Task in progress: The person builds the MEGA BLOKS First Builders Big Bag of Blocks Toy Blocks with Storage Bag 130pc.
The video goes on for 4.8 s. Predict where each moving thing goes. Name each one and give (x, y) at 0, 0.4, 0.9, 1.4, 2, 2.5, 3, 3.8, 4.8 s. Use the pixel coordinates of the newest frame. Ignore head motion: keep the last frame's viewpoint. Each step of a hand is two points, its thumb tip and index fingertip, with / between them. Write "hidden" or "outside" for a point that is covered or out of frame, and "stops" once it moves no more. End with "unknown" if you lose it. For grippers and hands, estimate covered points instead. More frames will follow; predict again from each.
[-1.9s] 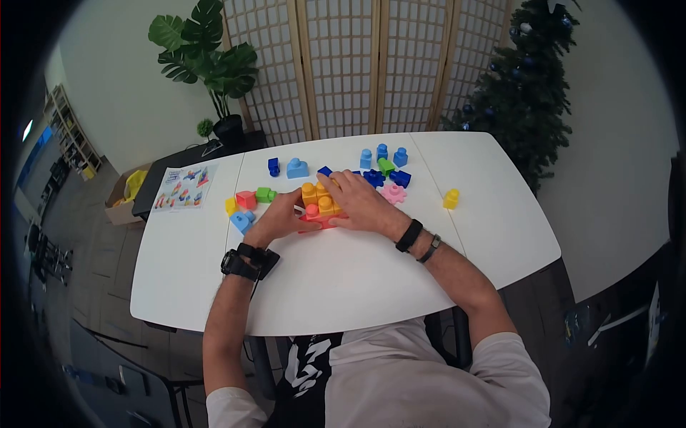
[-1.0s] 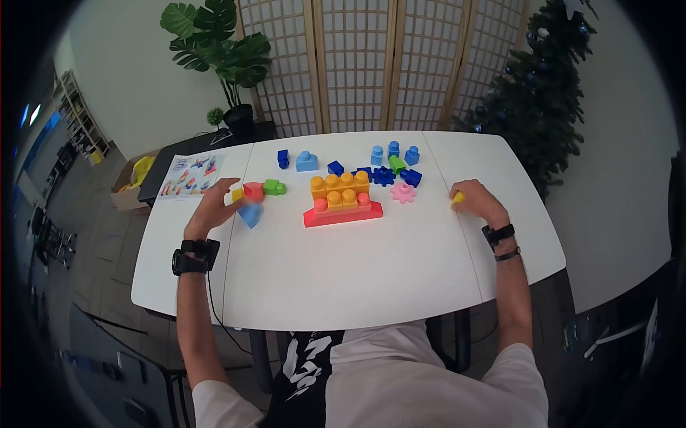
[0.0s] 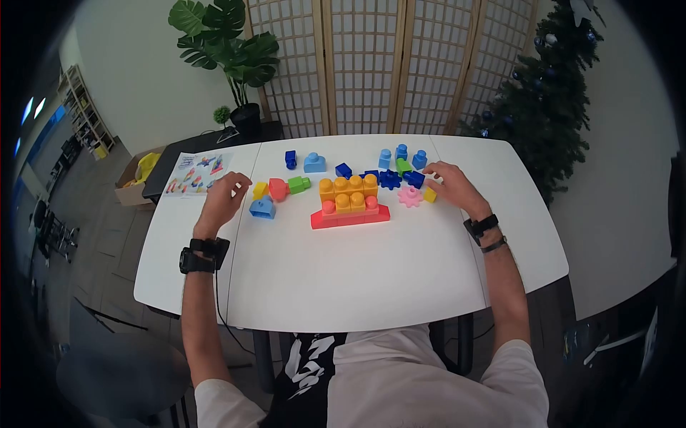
green single-stud block: (403, 166) (402, 166) (416, 174) stops
left hand: (244, 184)/(247, 181) (256, 196)/(256, 194) (255, 203)/(252, 201) (257, 204)/(254, 201) (258, 205)/(255, 200) (257, 205)/(253, 202) (257, 212)/(254, 210) (259, 210)/(258, 205) (335, 221)/(342, 169)
right hand: (426, 181)/(425, 171) (409, 172)/(405, 162) (417, 179)/(421, 174) (418, 180)/(421, 176) (419, 180)/(421, 176) (419, 180)/(421, 176) (418, 180)/(421, 177) (417, 179)/(419, 174) (362, 215)/(357, 170)

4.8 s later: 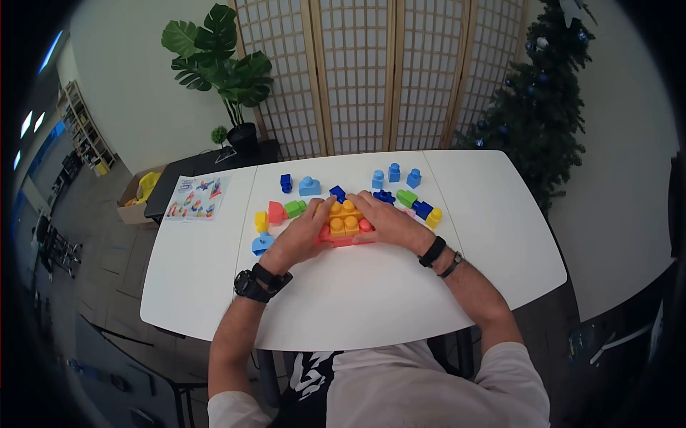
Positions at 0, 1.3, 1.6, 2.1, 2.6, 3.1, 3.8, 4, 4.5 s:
yellow single-stud block: (262, 221) (262, 221) (262, 221) (262, 221) (262, 221) (255, 212) (316, 202) stops
yellow single-stud block: (434, 217) (434, 217) (434, 217) (434, 217) (436, 216) (434, 206) (405, 194) (390, 184) (363, 198)
green single-stud block: (295, 208) (295, 208) (297, 207) (297, 206) (308, 215) stops
left hand: (330, 244)/(335, 195) (281, 196)/(285, 180) (291, 208)/(292, 194) (293, 212)/(295, 200) (254, 194)/(250, 190) (254, 215)/(245, 208) (315, 205)/(314, 192) (317, 208)/(316, 195) (320, 214)/(317, 196)
right hand: (356, 238)/(349, 194) (405, 187)/(401, 185) (407, 186)/(404, 185) (421, 187)/(419, 184) (440, 225)/(444, 211) (440, 213)/(440, 200) (412, 200)/(411, 186) (394, 193)/(393, 177) (367, 205)/(367, 188)

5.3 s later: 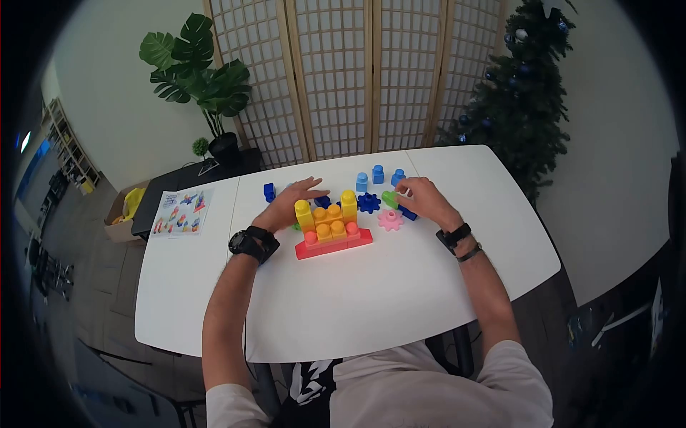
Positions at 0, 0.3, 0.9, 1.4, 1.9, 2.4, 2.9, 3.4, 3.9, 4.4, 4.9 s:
green single-stud block: (297, 226) (297, 226) (297, 226) (297, 226) (297, 226) (297, 226) (297, 226) (297, 226) (297, 226) (291, 213) (298, 197)
green single-stud block: (390, 199) (390, 199) (390, 199) (390, 199) (390, 199) (390, 199) (390, 199) (390, 199) (390, 199) (405, 198) (409, 198)
dark blue single-stud block: (323, 201) (316, 202) (311, 194) (318, 208) stops
dark blue single-stud block: (408, 212) (416, 215) (400, 189) (345, 185) (334, 196) (333, 205) stops
left hand: (311, 204)/(323, 193) (314, 206)/(318, 193) (309, 196)/(308, 186) (319, 214)/(313, 200) (319, 215)/(316, 200) (319, 214)/(316, 203) (318, 213)/(314, 205) (261, 181)/(261, 169) (272, 210)/(277, 204) (286, 218)/(292, 206) (297, 199)/(296, 182)
right hand: (398, 197)/(399, 188) (416, 214)/(414, 201) (405, 192)/(400, 176) (353, 186)/(346, 166) (341, 198)/(335, 181) (335, 215)/(330, 194) (332, 217)/(330, 192) (375, 178)/(371, 177) (364, 209)/(353, 203) (401, 200)/(401, 190) (415, 196)/(408, 186)

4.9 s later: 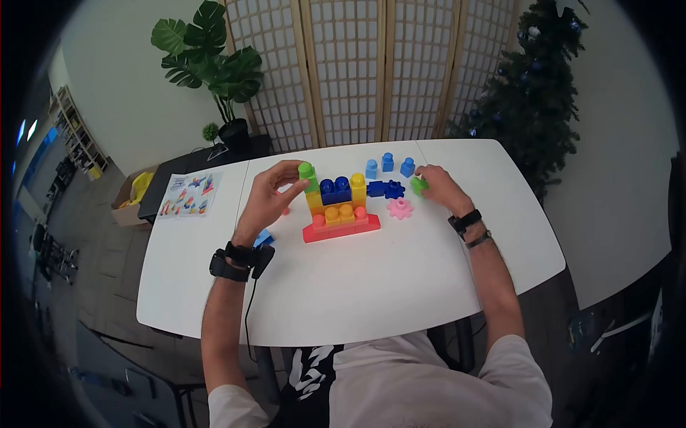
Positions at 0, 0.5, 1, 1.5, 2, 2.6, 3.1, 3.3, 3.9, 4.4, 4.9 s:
green single-stud block: (418, 185) (358, 168) (357, 176) stops
dark blue single-stud block: (279, 174) (279, 174) (279, 174) (270, 185) (314, 153) (324, 177) stops
dark blue single-stud block: (375, 188) (375, 188) (375, 188) (376, 192) (378, 145) (340, 174) (340, 175) stops
left hand: (306, 180)/(306, 164) (311, 190)/(307, 170) (278, 172)/(279, 156) (262, 188)/(270, 182) (317, 155)/(314, 138) (328, 185)/(326, 169) (329, 187)/(323, 172) (330, 189)/(323, 173) (333, 195)/(323, 174) (281, 157)/(278, 134) (253, 187)/(247, 172)
right hand: (423, 185)/(417, 174) (362, 174)/(359, 153) (376, 177)/(371, 163) (385, 195)/(376, 182) (379, 154)/(380, 129) (345, 178)/(342, 154) (344, 189)/(335, 158) (345, 191)/(336, 162) (346, 193)/(341, 166) (378, 143)/(379, 117) (407, 154)/(407, 144)

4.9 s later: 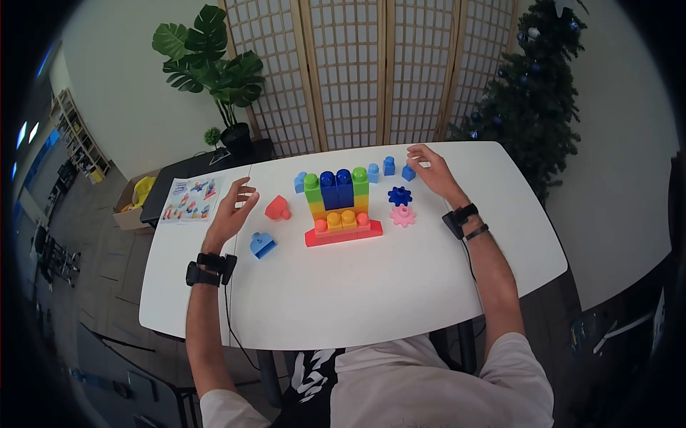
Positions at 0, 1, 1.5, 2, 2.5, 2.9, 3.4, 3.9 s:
light blue wide rounded block: (262, 245) (263, 233) (261, 220) stops
sky blue single-stud block: (389, 166) (389, 166) (389, 166) (388, 166) (377, 135) (315, 138) (324, 169) (325, 172)
sky blue single-stud block: (408, 171) (408, 171) (408, 170) (403, 169) (396, 142) (349, 133) (342, 160) (343, 170)
left hand: (255, 192)/(249, 177) (268, 239)/(267, 220) (265, 227)/(267, 209) (276, 216)/(270, 192) (283, 177)/(273, 156) (316, 152)/(313, 129) (326, 185)/(325, 164) (322, 188)/(321, 167)
right hand: (408, 159)/(408, 148) (400, 164)/(398, 154) (406, 169)/(402, 155) (392, 173)/(393, 154) (379, 142)/(384, 134) (329, 152)/(326, 120) (329, 175)/(326, 142) (336, 187)/(333, 155)

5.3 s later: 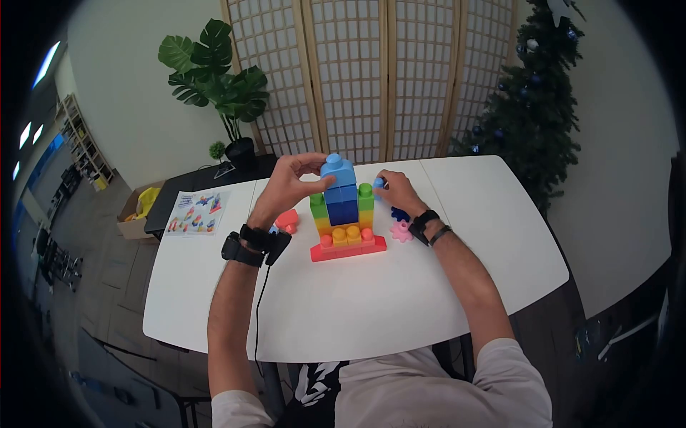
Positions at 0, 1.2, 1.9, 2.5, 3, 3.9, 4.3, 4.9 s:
light blue wide rounded block: (273, 229) (273, 229) (273, 229) (273, 229) (273, 229) (319, 243) (336, 241) (337, 243)
pale blue single-stud block: (379, 183) (335, 158) stops
left hand: (332, 180)/(334, 159) (341, 209)/(338, 179) (328, 190)/(328, 176) (327, 192)/(326, 175) (264, 218)/(260, 207) (311, 240)/(307, 221) (325, 241)/(319, 227) (319, 239)/(314, 226)
right hand: (375, 188)/(379, 179) (339, 174)/(334, 142) (340, 180)/(339, 164) (341, 178)/(338, 162) (396, 202)/(397, 198) (387, 231)/(391, 228) (361, 231)/(346, 224) (369, 229)/(357, 224)

